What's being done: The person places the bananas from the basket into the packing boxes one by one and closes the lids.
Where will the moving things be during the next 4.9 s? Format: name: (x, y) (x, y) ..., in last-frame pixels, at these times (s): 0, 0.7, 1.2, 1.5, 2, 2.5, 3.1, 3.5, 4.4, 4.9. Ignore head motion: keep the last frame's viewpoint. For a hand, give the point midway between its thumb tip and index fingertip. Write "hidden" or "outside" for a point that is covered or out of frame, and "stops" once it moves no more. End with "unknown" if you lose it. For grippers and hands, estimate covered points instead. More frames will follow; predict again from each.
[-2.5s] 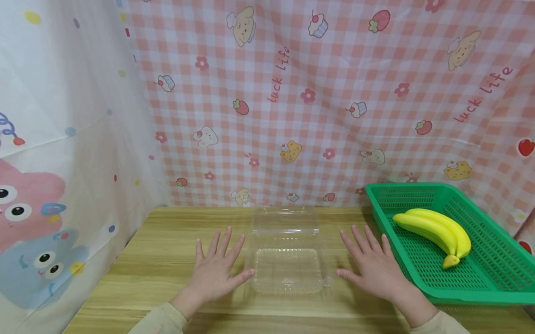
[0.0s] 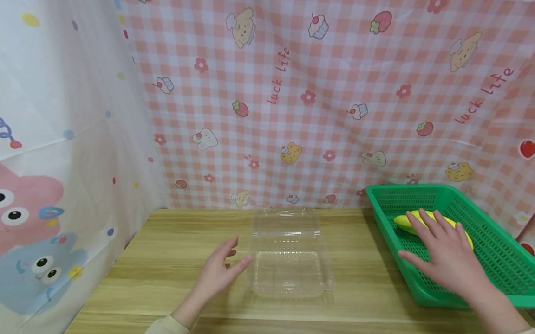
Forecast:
right hand: (395, 231) (407, 221) (410, 214) (411, 210) (411, 207) (417, 202) (411, 199) (407, 203) (408, 216) (411, 220)

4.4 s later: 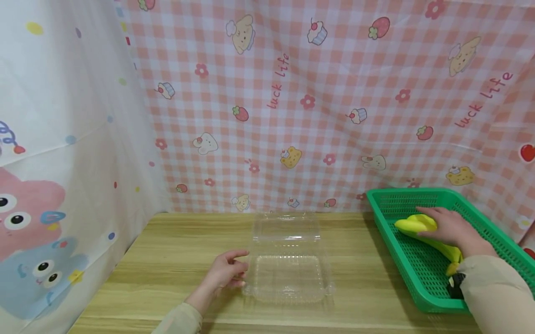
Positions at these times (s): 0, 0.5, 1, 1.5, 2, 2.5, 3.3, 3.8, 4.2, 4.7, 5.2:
yellow banana bunch: (436, 233) (435, 232) (436, 232) (437, 227) (439, 219) (434, 213) (424, 209) (407, 209) (388, 215) (365, 225) (344, 233)
right hand: (409, 220) (412, 224) (415, 224) (416, 218) (416, 210) (411, 204) (402, 201) (386, 202) (366, 208) (344, 218) (325, 227)

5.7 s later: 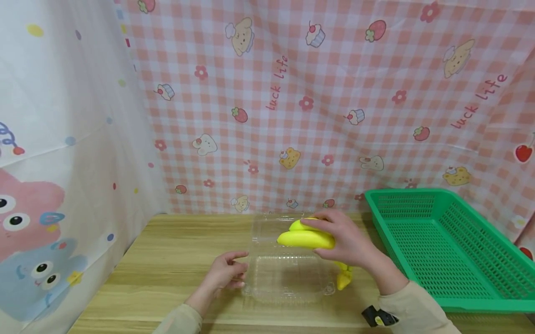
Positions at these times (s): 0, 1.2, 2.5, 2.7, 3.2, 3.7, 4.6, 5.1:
yellow banana bunch: (323, 238) (296, 248) (288, 263) (288, 263) (288, 262) stops
right hand: (305, 234) (279, 245) (273, 260) (273, 261) (273, 259) (275, 256) (295, 243) (308, 234)

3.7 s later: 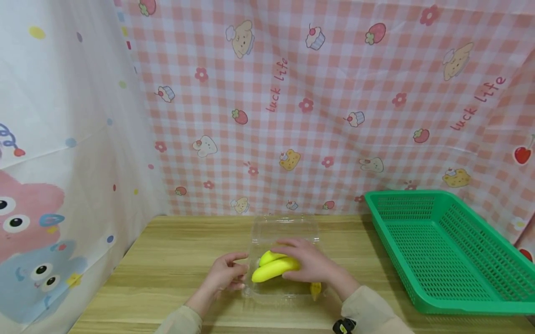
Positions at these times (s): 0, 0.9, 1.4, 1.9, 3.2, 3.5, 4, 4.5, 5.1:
left hand: (248, 257) (248, 257) (247, 257) (243, 249) (240, 227) (241, 225) (246, 224) (251, 225) (253, 221)
right hand: (275, 258) (295, 245) (308, 236) (320, 227) (324, 221) (322, 221) stops

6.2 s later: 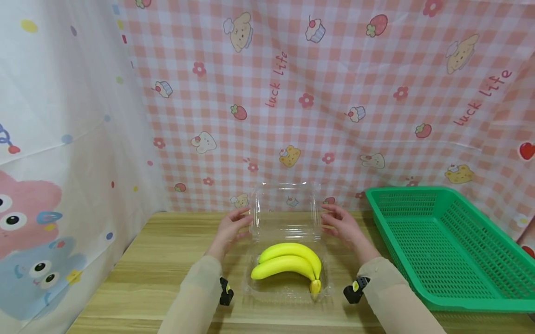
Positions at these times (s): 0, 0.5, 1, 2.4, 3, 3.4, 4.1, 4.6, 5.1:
clear plastic clamshell box: (288, 251) (287, 251) (287, 252) (287, 258) (288, 262) stops
left hand: (251, 210) (250, 211) (249, 215) (246, 229) (245, 239) (246, 245) (245, 254) stops
right hand: (319, 209) (319, 210) (320, 213) (323, 228) (324, 239) (324, 245) (326, 252) stops

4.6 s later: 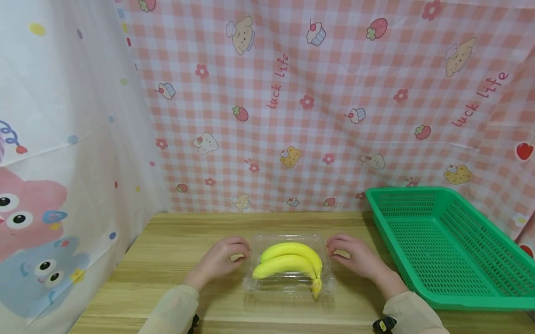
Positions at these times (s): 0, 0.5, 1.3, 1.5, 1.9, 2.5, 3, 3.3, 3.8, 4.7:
left hand: (247, 255) (247, 255) (245, 257) (243, 257) (241, 257) (241, 259) (245, 267) (246, 268) (249, 272) (248, 274)
right hand: (327, 253) (328, 254) (328, 255) (328, 255) (330, 253) (332, 256) (330, 264) (327, 267) (326, 270) (325, 273)

